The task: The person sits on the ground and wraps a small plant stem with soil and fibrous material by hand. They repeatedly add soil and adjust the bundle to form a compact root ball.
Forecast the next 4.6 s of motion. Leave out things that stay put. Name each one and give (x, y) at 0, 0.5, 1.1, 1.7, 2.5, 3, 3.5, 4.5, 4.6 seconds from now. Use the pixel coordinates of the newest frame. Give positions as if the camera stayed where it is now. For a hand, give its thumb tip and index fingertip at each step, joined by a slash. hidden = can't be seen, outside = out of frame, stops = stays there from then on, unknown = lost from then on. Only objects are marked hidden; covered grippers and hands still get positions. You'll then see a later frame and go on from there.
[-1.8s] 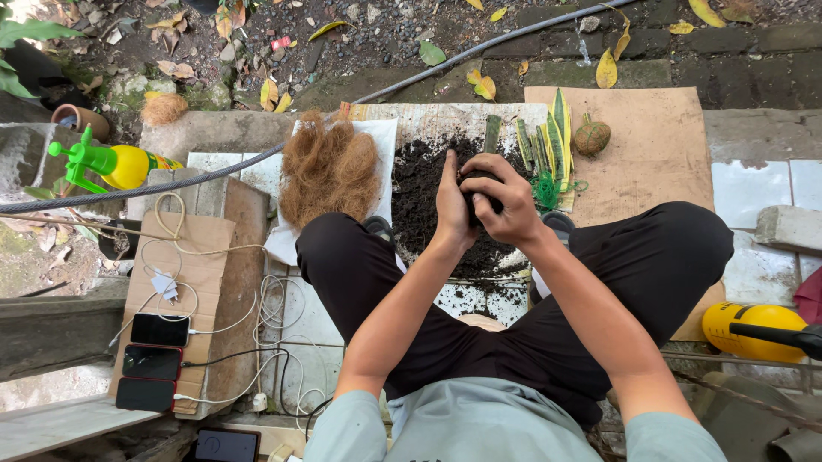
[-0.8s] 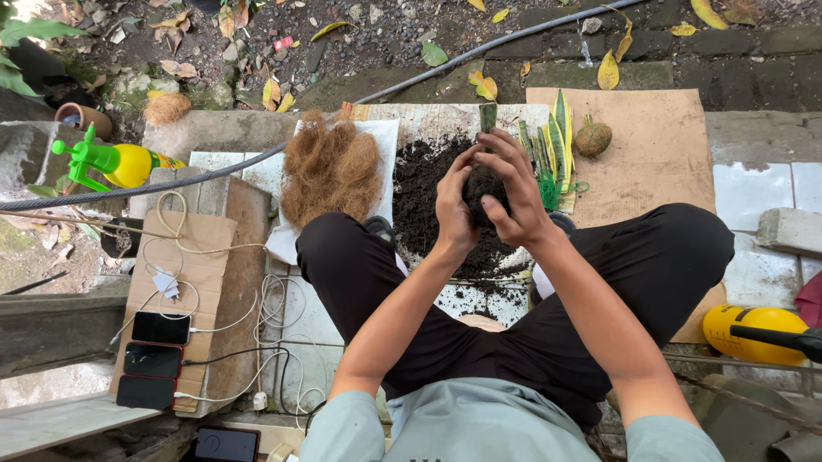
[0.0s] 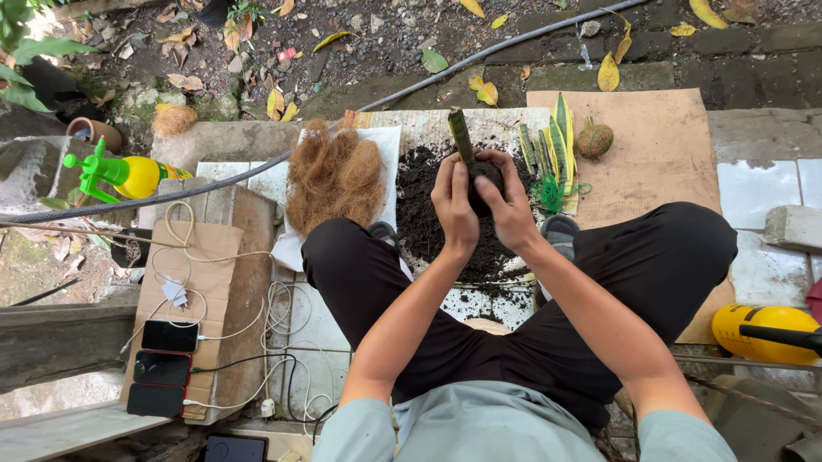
dark soil ball with green plant cutting: (483, 187) (483, 194) (479, 193) (475, 194) (478, 201) (478, 201) (482, 201) (463, 193) (457, 192)
left hand: (459, 165)/(474, 156) (470, 182)/(476, 164) (472, 181)/(472, 171) (476, 169)/(480, 160) (469, 164)/(487, 158) (445, 159)/(475, 165) (450, 152)/(481, 165) (441, 151)/(467, 156) (436, 148)/(460, 154)
right hand: (484, 180)/(478, 159) (486, 181)/(483, 168) (495, 174)/(481, 157) (488, 177)/(486, 132) (488, 184)/(478, 152) (468, 198)/(462, 190) (467, 207)/(466, 192) (452, 194)/(445, 186) (446, 195)/(438, 186)

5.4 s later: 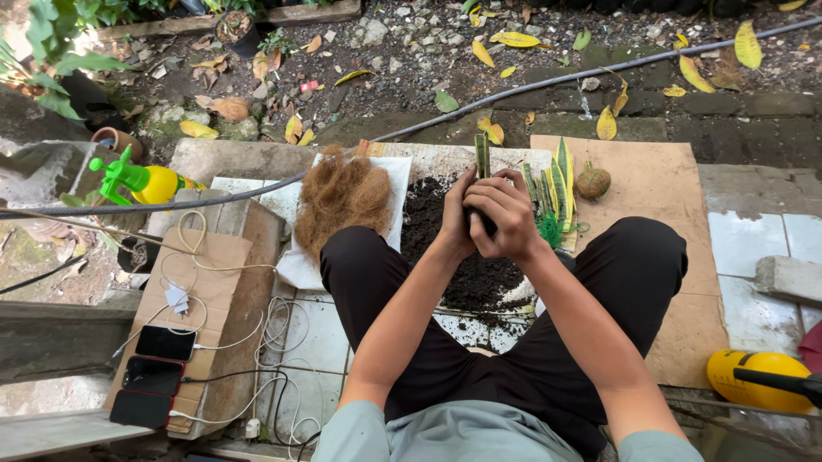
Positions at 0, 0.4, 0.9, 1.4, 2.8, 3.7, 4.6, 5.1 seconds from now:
left hand: (467, 169)/(490, 178) (474, 172)/(498, 183) (470, 170)/(499, 179) (460, 168)/(484, 174) (480, 184)/(493, 183) (465, 174)/(488, 181) (461, 176)/(487, 179) (459, 162)/(495, 172)
right hand: (474, 211)/(469, 202) (481, 217)/(477, 206) (481, 214)/(477, 206) (475, 216)/(470, 194) (477, 212)/(475, 175) (479, 209)/(478, 191) (481, 212)/(479, 191) (488, 199)/(484, 178)

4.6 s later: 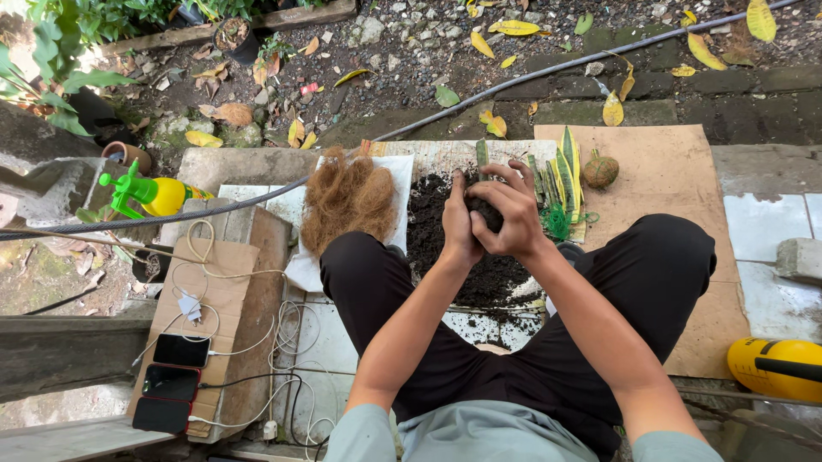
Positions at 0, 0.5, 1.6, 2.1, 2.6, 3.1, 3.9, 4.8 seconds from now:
right hand: (475, 215)/(472, 193) (481, 202)/(476, 180) (482, 192)/(470, 175) (486, 189)/(487, 155) (463, 209)/(464, 191) (482, 189)/(476, 171) (464, 218)/(465, 204) (471, 224)/(465, 213)

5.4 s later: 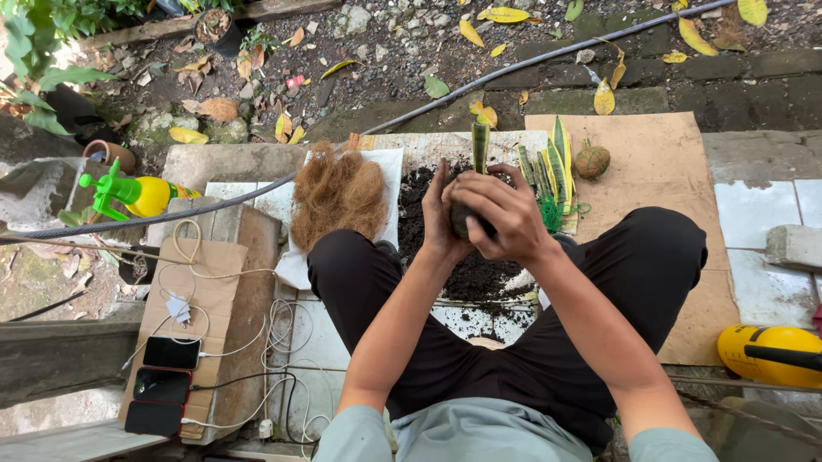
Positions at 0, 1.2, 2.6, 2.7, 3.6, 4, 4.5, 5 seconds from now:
dark soil ball with green plant cutting: (474, 212) (472, 214) (463, 200) (463, 202) (471, 204) (467, 209) (475, 216) (479, 196)
left hand: (438, 168)/(474, 181) (438, 174)/(477, 185) (440, 174)/(466, 170) (442, 176)/(465, 172) (446, 172)/(467, 172) (443, 166)/(465, 171) (448, 175)/(470, 182) (456, 168)/(480, 168)
right hand: (469, 215)/(457, 196) (455, 217)/(451, 200) (460, 215)/(453, 176) (450, 228)/(447, 178) (452, 232)/(453, 187) (445, 244)/(449, 189) (449, 213)/(455, 205) (451, 223)/(466, 172)

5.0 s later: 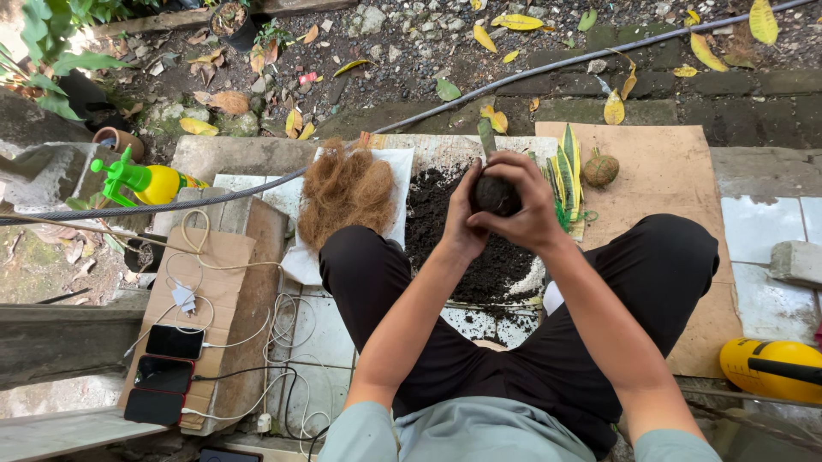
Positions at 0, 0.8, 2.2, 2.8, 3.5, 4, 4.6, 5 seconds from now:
dark soil ball with green plant cutting: (495, 195) (494, 212) (493, 223) (489, 218) (513, 230) (498, 244) (503, 238) (494, 200)
left hand: (473, 166)/(496, 167) (461, 167)/(499, 186) (486, 189)/(498, 196) (477, 184)/(491, 185) (537, 241)/(519, 209) (466, 224)/(501, 208) (481, 209)/(502, 208) (472, 184)/(481, 179)
right hand: (466, 220)/(484, 170) (482, 198)/(477, 195) (499, 207)/(488, 203) (498, 200)/(485, 197) (530, 186)/(500, 199) (497, 215)/(486, 225) (506, 206)/(498, 215) (540, 195)/(519, 175)

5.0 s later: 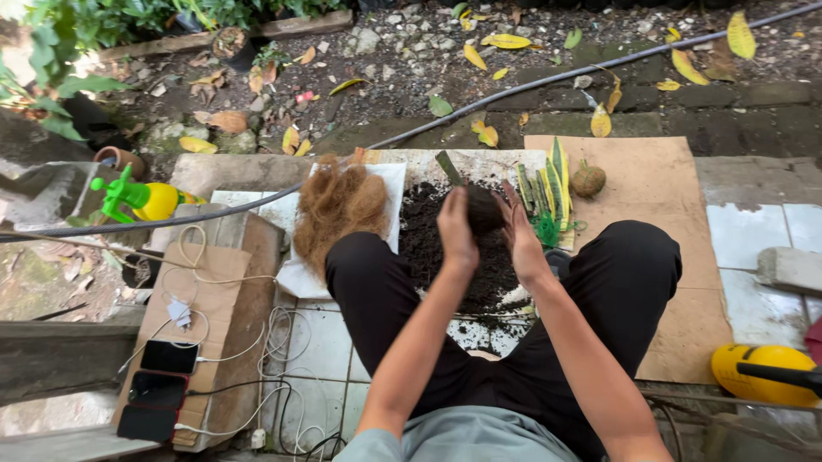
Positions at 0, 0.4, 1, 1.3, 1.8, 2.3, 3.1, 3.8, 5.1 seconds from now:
dark soil ball with green plant cutting: (482, 209) (485, 203) (485, 217) (483, 219) (483, 215) (486, 227) (492, 229) (492, 225) (501, 219)
left hand: (460, 194)/(470, 189) (458, 172)/(486, 179) (464, 179)/(493, 184) (451, 184)/(482, 191) (457, 171)/(493, 184) (456, 184)/(487, 196) (459, 190)/(486, 221) (456, 184)/(486, 199) (518, 207)/(506, 191)
right hand: (524, 203)/(505, 185) (468, 215)/(471, 187) (478, 207)/(481, 188) (459, 229)/(469, 206) (483, 210)/(481, 195) (470, 217)/(472, 213) (478, 214)/(474, 208) (471, 217)/(474, 209) (528, 177)/(483, 179)

